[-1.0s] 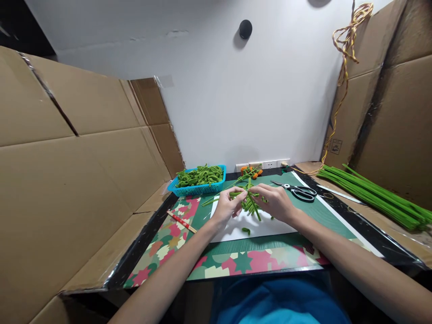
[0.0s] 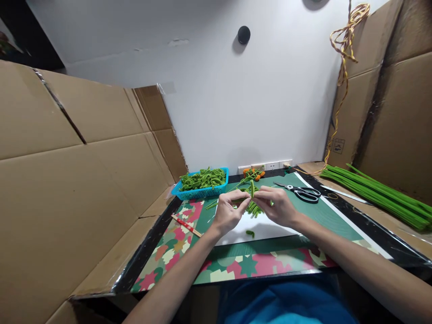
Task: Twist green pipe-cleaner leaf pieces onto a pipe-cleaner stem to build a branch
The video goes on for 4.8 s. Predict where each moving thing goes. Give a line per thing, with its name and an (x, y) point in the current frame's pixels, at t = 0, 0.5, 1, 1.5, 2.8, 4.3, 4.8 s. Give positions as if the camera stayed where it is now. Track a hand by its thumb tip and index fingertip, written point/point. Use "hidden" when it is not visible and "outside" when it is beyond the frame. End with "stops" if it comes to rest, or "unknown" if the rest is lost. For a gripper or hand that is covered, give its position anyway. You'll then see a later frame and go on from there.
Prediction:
left hand: (253, 199)/(253, 202) (252, 197)/(251, 202) (255, 200)/(255, 204) (254, 200)/(252, 208) (258, 198)/(255, 198) (250, 190)/(247, 198) (249, 190)/(248, 197)
right hand: (255, 198)/(255, 206) (255, 198)/(253, 201) (259, 201)/(251, 203) (258, 200)/(255, 205) (257, 195)/(259, 201) (257, 192)/(261, 196) (251, 203)/(258, 210)

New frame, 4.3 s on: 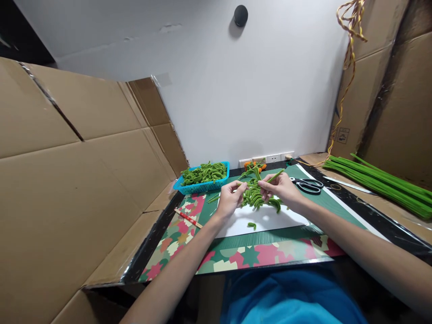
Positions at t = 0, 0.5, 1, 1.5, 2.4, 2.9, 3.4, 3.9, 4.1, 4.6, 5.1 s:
left hand: (250, 183)/(248, 191) (249, 183)/(248, 190) (250, 183)/(250, 190) (255, 189)/(252, 195) (258, 192)/(259, 191) (257, 191)/(253, 194) (256, 188)/(252, 191) (255, 188)/(251, 190) (255, 187)/(251, 188) (256, 187)/(252, 190) (254, 187)/(252, 195)
right hand: (257, 185)/(262, 189) (251, 196)/(259, 202) (249, 197)/(256, 200) (253, 188)/(256, 190) (256, 185)/(258, 187) (254, 189)/(255, 190) (254, 191)/(256, 195) (258, 188)/(257, 184) (259, 184)/(259, 179) (257, 184)/(257, 183) (254, 189)/(252, 188)

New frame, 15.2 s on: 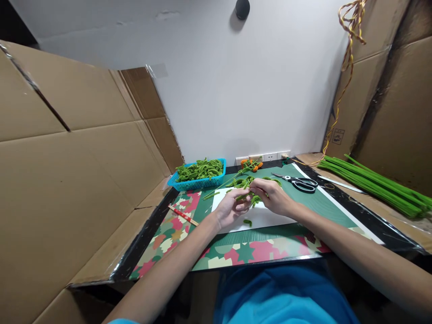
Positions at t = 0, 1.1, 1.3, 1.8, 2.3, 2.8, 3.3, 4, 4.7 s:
left hand: (251, 190)/(248, 195) (259, 193)/(250, 193) (261, 195)/(254, 194) (256, 188)/(250, 191) stops
right hand: (252, 187)/(254, 195) (254, 186)/(257, 192) (256, 185)/(251, 187) (256, 187)/(251, 188) (255, 187)/(256, 189) (254, 188)/(256, 194) (250, 185)/(255, 195) (251, 187)/(254, 194) (250, 185)/(262, 198)

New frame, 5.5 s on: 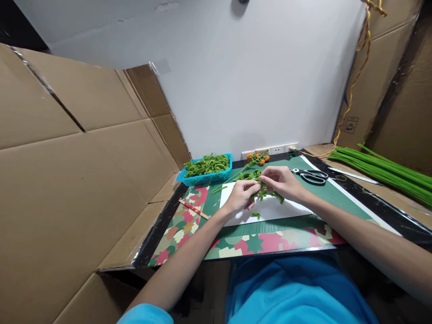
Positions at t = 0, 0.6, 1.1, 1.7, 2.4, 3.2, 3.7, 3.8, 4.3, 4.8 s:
left hand: (263, 185)/(258, 194) (264, 185)/(266, 189) (262, 182)/(262, 189) (260, 178)/(256, 187) (259, 183)/(259, 183) (258, 180)/(255, 188) (259, 180)/(255, 186) (259, 180)/(255, 186) (261, 182)/(258, 187) (263, 184)/(260, 187)
right hand: (258, 178)/(262, 183) (258, 179)/(260, 184) (258, 178)/(264, 186) (260, 182)/(261, 186) (262, 184)/(265, 190) (257, 183)/(265, 192) (257, 185)/(264, 193) (257, 186)/(264, 194) (256, 176)/(266, 188) (259, 178)/(272, 190)

